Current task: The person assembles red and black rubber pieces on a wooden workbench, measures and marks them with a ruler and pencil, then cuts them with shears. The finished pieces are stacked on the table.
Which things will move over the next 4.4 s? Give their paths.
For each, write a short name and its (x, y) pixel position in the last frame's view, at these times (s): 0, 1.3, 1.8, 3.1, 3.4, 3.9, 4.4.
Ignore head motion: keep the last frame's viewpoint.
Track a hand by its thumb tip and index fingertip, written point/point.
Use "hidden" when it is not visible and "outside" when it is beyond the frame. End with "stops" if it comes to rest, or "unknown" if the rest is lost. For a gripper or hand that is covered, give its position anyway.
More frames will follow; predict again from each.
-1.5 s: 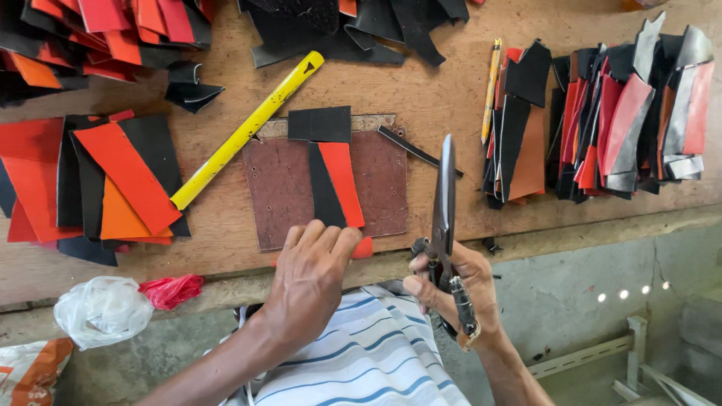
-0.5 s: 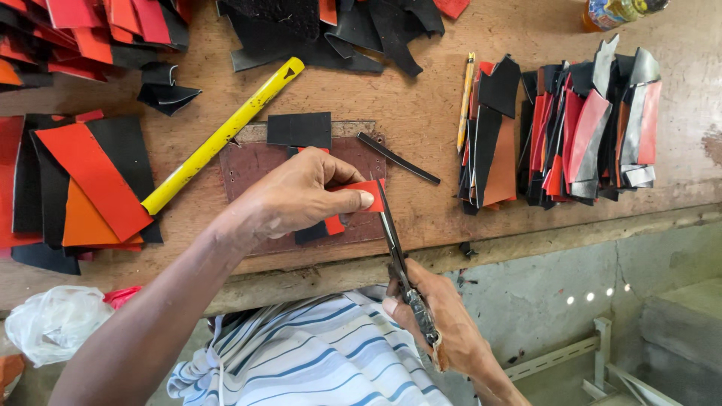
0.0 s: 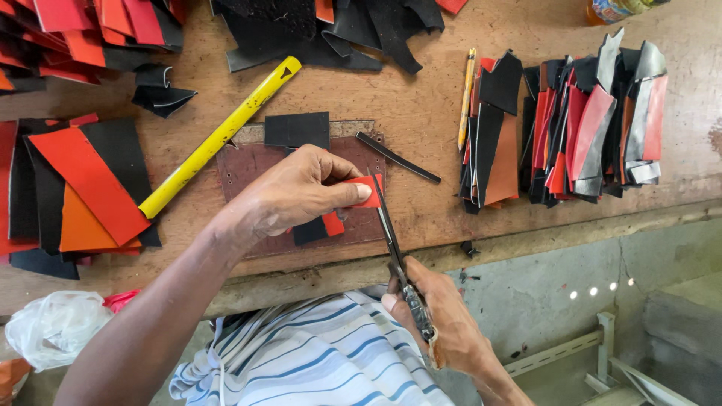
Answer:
large metal shears: (399, 268) (397, 265) (397, 296) (391, 279) (390, 266) stops
short red rubber strip: (359, 193) (360, 196) (366, 224) (340, 178) (348, 192) stops
left hand: (369, 195)/(370, 203) (371, 195)/(374, 206) (376, 224)/(367, 241) (342, 169)/(333, 164) (362, 186)/(350, 181) (364, 189)/(352, 183) (367, 190)/(356, 184)
right hand: (384, 296)/(396, 293) (389, 296)/(393, 295) (383, 320)/(391, 318) (378, 317)/(377, 306) (373, 295)/(379, 284) (370, 291)/(378, 286) (376, 288)/(383, 288)

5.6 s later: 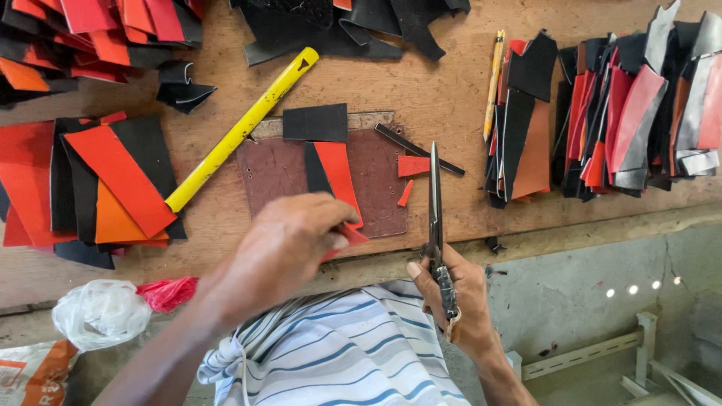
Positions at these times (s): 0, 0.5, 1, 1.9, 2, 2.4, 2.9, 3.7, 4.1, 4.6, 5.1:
large metal shears: (437, 242) (436, 244) (429, 244) (404, 245) (404, 244) (401, 239) (405, 236) (412, 242) (439, 238) (410, 245) (408, 236)
black rectangular rubber piece: (315, 123) (315, 123) (315, 123) (354, 162) (353, 163) (353, 163) (354, 160) (373, 179) (369, 149) (388, 153) (383, 156)
left hand: (343, 237)/(351, 227) (341, 199)/(345, 175) (326, 148)/(311, 106) (368, 160)/(378, 159) (368, 165)/(378, 164) (367, 160)/(376, 163) (369, 157)/(382, 159) (387, 178)/(390, 191) (375, 153)/(371, 130) (378, 147)/(381, 132) (378, 151)/(379, 134)
right hand: (411, 267)/(421, 276) (411, 270)/(422, 279) (404, 270)/(415, 278) (387, 277)/(390, 260) (386, 276)/(388, 261) (383, 272)/(392, 263) (391, 269)/(397, 272) (399, 269)/(399, 275) (412, 272)/(411, 261) (390, 275)/(398, 269) (388, 269)/(396, 267)

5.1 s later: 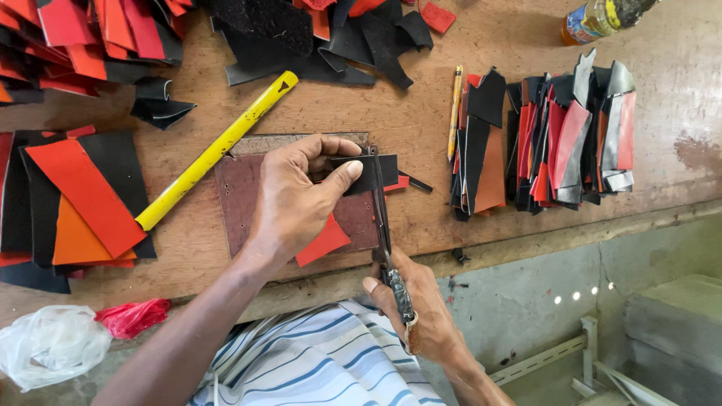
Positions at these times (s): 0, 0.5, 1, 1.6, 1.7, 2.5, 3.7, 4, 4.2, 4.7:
large metal shears: (385, 248) (385, 247) (385, 248) (388, 246) (388, 247) (412, 241) (349, 201) (346, 199) (386, 215) (390, 269)
black rectangular rubber piece: (363, 173) (364, 173) (366, 175) (371, 184) (372, 185) (311, 131) (304, 123) stops
red and black rubber panel: (311, 220) (311, 220) (311, 220) (311, 220) (311, 220) (311, 220) (319, 205) (270, 144) (262, 170) (351, 216)
left hand: (357, 168)/(358, 153) (358, 167)/(359, 153) (359, 168)/(362, 154) (365, 177)/(369, 165) (367, 179)/(372, 167) (317, 131)/(327, 118) (305, 183)/(299, 163) (258, 97)/(245, 86) (269, 114)/(233, 76) (359, 198)/(357, 168)
right hand: (367, 280)/(374, 278) (368, 280)/(373, 276) (369, 279)/(374, 281) (372, 280)/(377, 280) (374, 281)/(377, 279) (390, 270)/(397, 280) (327, 235)/(362, 224) (337, 234)/(356, 218) (356, 237)/(374, 245) (369, 301)/(374, 280)

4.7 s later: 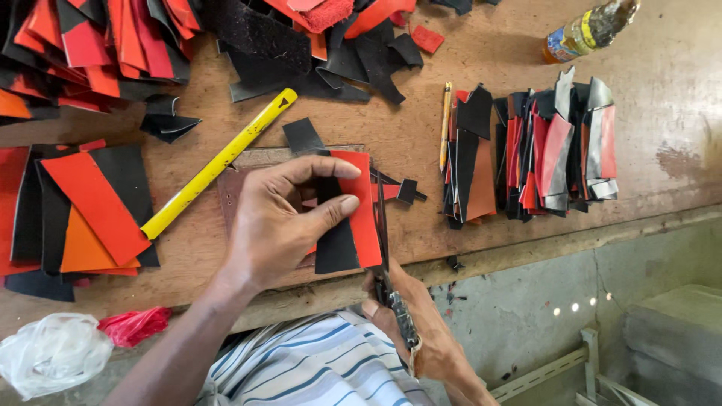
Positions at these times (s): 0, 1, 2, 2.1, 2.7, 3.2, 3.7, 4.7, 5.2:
large metal shears: (386, 273) (376, 256) (375, 260) (375, 261) (381, 259) (379, 268) (382, 275) (451, 217) (491, 212)
red and black rubber panel: (347, 212) (342, 208) (344, 210) (344, 210) (352, 226) (352, 235) (358, 252) (294, 164) (294, 164)
left hand: (355, 205)/(353, 177) (348, 200)/(348, 166) (348, 202)/(348, 166) (349, 202)/(348, 166) (356, 218)/(356, 183) (358, 228)/(359, 199) (361, 243)/(363, 217) (378, 161)/(391, 150) (376, 225)/(386, 210)
right hand: (366, 304)/(370, 284) (362, 286)/(368, 288) (362, 285)/(365, 287) (363, 285)/(363, 287) (364, 280)/(362, 270) (369, 290)/(362, 283) (368, 303)/(370, 298) (423, 246)/(440, 250) (455, 235)/(468, 243)

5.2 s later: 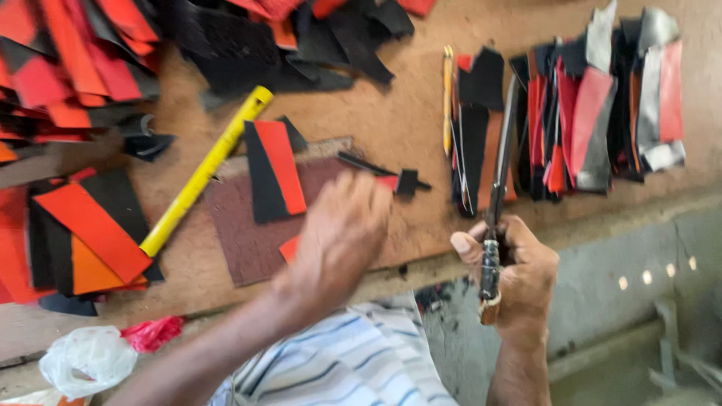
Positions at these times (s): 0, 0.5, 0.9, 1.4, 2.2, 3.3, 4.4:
large metal shears: (496, 205) (512, 183) (507, 180) (390, 162) stops
short red rubber strip: (290, 249) (290, 249) (290, 249) (290, 249) (302, 263) stops
black rectangular rubber piece: (293, 134) (293, 134) (293, 134) (293, 134) (291, 136) (276, 145) (274, 147)
red and black rubber panel: (275, 170) (275, 170) (275, 170) (275, 170) (291, 210) (287, 208) (284, 209)
red trapezoid rubber offcut: (389, 182) (389, 182) (389, 157) (389, 162) (388, 170) stops
left hand: (366, 227)/(376, 210) (420, 269)/(416, 240) (401, 217)/(417, 205) (263, 166)/(245, 112) (271, 138)/(262, 123) (250, 144)/(252, 125) (255, 156)/(258, 133)
right hand: (455, 234)/(473, 240) (463, 217)/(483, 222) (457, 215)/(480, 213) (383, 195)/(414, 189) (319, 274)/(322, 233) stops

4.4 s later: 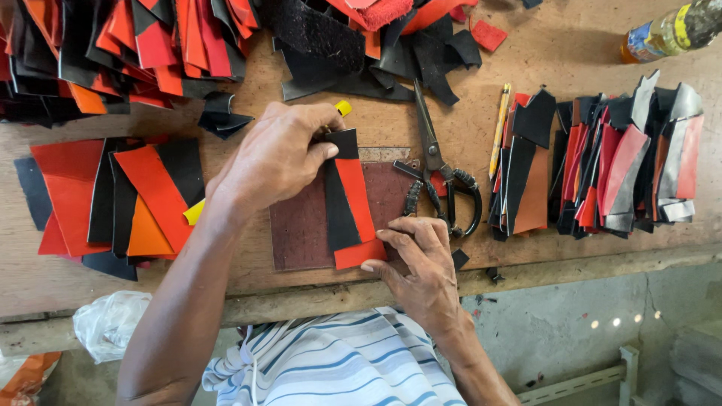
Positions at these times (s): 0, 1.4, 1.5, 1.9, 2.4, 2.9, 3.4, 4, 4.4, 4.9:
large metal shears: (435, 167) (435, 167) (435, 167) (435, 167) (435, 167) (435, 167) (449, 115) (423, 87) stops
short red rubber strip: (360, 254) (527, 219) stops
black rectangular rubber piece: (342, 144) (550, 103) (550, 107) (562, 111) (546, 109) stops
red and black rubber panel: (349, 204) (538, 164) (540, 164) (543, 167) (533, 161) stops
red trapezoid rubber offcut: (438, 184) (438, 184) (438, 184) (438, 184) (438, 184) (438, 184) (438, 184) (438, 184) (429, 152) (429, 150)
thin black rubber strip: (410, 170) (410, 170) (410, 170) (410, 170) (410, 170) (410, 170) (410, 170) (423, 173) (444, 170) (446, 201)
left hand: (335, 151)/(340, 130) (556, 118)/(554, 110) (556, 119)/(551, 110) (580, 104)/(568, 96) (552, 91)/(558, 88) (539, 114)/(565, 70) (385, 195)/(385, 183) (373, 195)/(378, 181) (371, 196)/(378, 185) (377, 192)/(379, 187)
right hand: (364, 267)/(380, 233) (562, 220)/(578, 216) (563, 217)/(578, 213) (565, 218)/(580, 213) (566, 227)/(585, 221) (464, 236)/(487, 212) (476, 174)/(485, 143) (455, 194)/(457, 176) (473, 186)/(471, 162) (457, 222)/(465, 210)

